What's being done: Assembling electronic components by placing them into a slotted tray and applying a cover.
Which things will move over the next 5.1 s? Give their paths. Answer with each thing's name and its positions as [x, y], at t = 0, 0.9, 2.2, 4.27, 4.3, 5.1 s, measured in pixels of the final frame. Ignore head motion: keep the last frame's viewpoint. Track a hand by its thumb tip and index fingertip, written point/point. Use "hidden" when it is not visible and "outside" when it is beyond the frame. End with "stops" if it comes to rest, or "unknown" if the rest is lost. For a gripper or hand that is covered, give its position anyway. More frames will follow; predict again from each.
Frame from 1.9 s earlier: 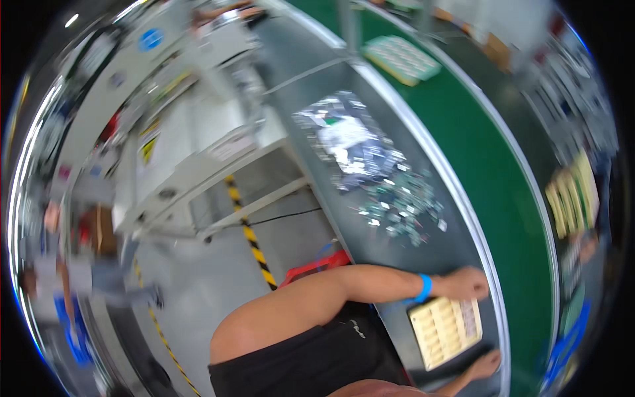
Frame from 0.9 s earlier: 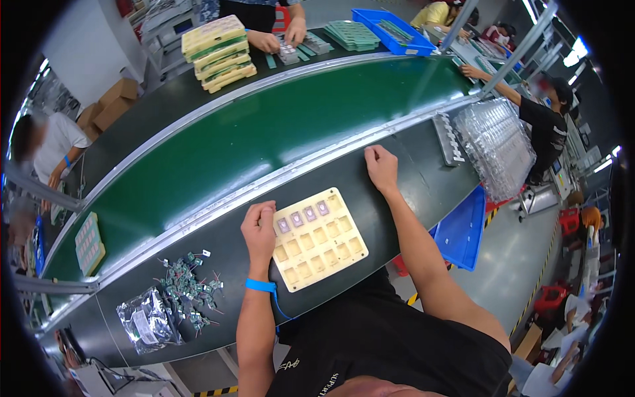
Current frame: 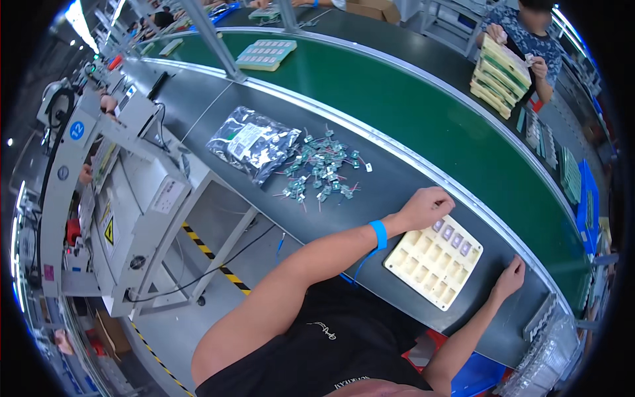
left hand: [449, 205]/[450, 206] [450, 204]/[451, 205] [437, 198]/[440, 200] [437, 200]/[440, 203] [438, 200]/[440, 203] [474, 362]/[489, 356]
right hand: [518, 257]/[515, 255] [517, 256]/[514, 254] [513, 256]/[509, 255] [532, 310]/[534, 318] [532, 310]/[534, 319] [535, 306]/[539, 315]

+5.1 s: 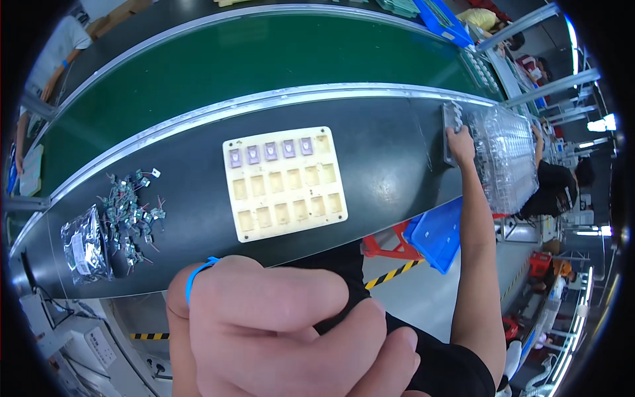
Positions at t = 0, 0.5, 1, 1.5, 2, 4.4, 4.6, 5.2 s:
left hand: [391, 341]/[401, 340] [419, 327]/[411, 316] [261, 127]/[279, 120] [227, 122]/[238, 113] [220, 130]/[234, 122] unknown

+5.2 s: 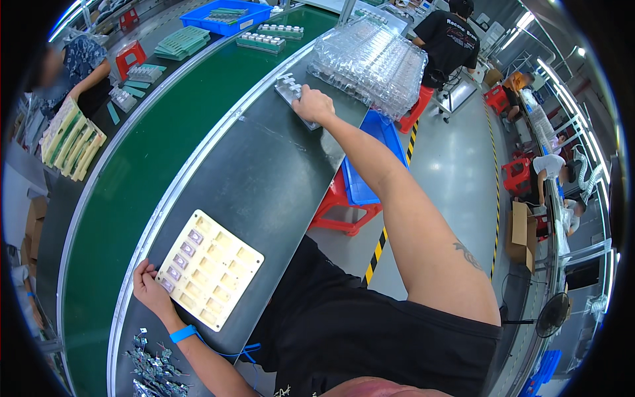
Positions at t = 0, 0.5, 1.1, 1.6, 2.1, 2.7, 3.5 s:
gray metal fixture with pink components: [261, 43] [261, 43] [261, 43] [261, 43] [261, 43] [261, 43] [222, 61]
long green strip: [259, 46] [259, 46] [259, 46] [259, 46] [259, 46] [221, 57] [196, 68]
left hand: [144, 272]/[145, 259] [145, 273]/[146, 260] [144, 273]/[145, 260] [144, 273]/[145, 260] [144, 273]/[145, 259] [145, 276]/[146, 266] [152, 288]/[153, 275]

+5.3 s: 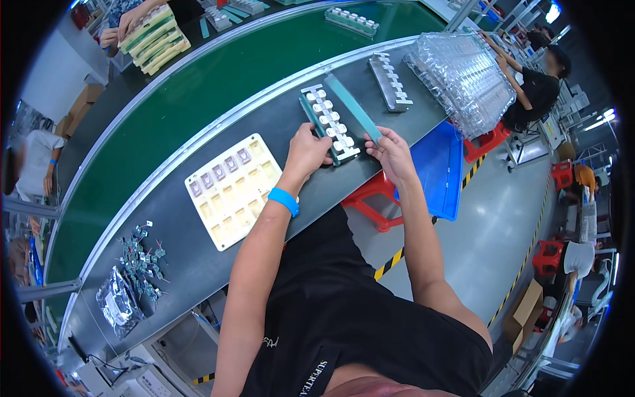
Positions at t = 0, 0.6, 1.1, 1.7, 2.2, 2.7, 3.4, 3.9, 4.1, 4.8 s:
empty gray metal fixture: [390, 82] [390, 82] [390, 82] [390, 82] [383, 82] outside outside outside stops
long green strip: [352, 106] [329, 99] [328, 120] [401, 76] [392, 78] outside hidden hidden hidden hidden
long green strip: [316, 124] [311, 114] [336, 128] [409, 80] [390, 75] outside hidden hidden hidden hidden
left hand: [330, 139]/[317, 127] [323, 127]/[313, 115] [336, 136]/[329, 127] [244, 173]/[240, 151] [168, 225]/[165, 216] [168, 260]/[164, 254] [171, 266]/[168, 263] [174, 268]/[171, 263] [175, 268]/[173, 263] [174, 263]/[173, 260]
right hand: [378, 137]/[373, 128] [361, 145]/[358, 125] [348, 164]/[354, 146] [406, 97]/[409, 91] [397, 98]/[406, 90] [378, 12]/[386, 6] outside [288, 5]/outside [291, 1]/outside outside

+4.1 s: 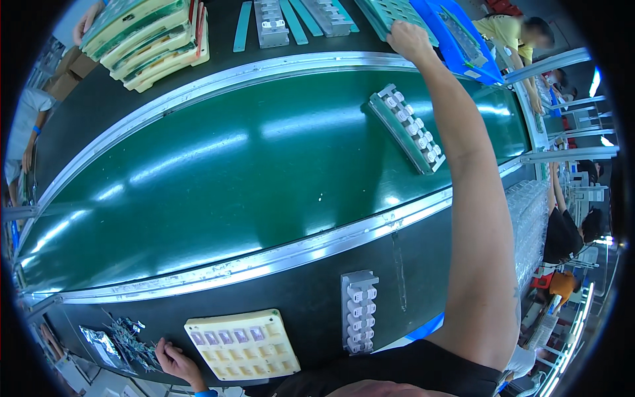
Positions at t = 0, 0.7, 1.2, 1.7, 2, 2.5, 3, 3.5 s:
stack of green slotted covers: [394, 13] [431, 23] [394, 0] [475, 101] [469, 114] [462, 277] [436, 340] [394, 360]
left hand: [164, 346]/[162, 338] [163, 341]/[161, 334] [166, 344]/[163, 337] [163, 334]/[162, 327] [165, 329]/[166, 323] [167, 326]/[169, 320] stops
right hand: [389, 33]/[397, 32] [440, 19]/[448, 6] [400, 21]/[405, 11] [490, 108]/[503, 106] [482, 123]/[498, 118] [477, 275]/[494, 263] [439, 323]/[455, 314] [403, 334]/[412, 323]

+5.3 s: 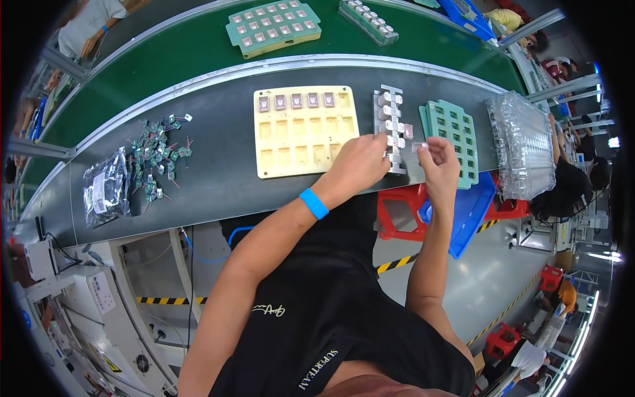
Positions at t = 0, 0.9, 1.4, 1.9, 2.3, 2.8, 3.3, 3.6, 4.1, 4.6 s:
small pink component: [420, 148] [348, 100] stops
small pink component: [408, 131] [408, 131] [408, 131] [415, 135] [423, 139] [409, 131] [310, 123] stops
small pink component: hidden hidden [389, 142] [389, 142] [388, 141] [350, 123] [309, 125] [284, 127] stops
left hand: [384, 156]/[379, 149] [260, 122]/[265, 119] [268, 120]/[272, 118] [262, 116]/[265, 111] [394, 150]/[385, 138] [347, 125]/[348, 117] [286, 117]/[287, 114] [284, 125]/[283, 113] [273, 135]/[271, 118] [285, 135]/[280, 122]
right hand: [420, 148]/[426, 138] [351, 90]/[346, 89] [417, 88]/[415, 81] [413, 142]/[415, 123] [417, 146]/[422, 128] [409, 137]/[411, 122] [314, 134]/[311, 119] [302, 137]/[309, 121] [310, 133]/[310, 128] [319, 132]/[318, 128]

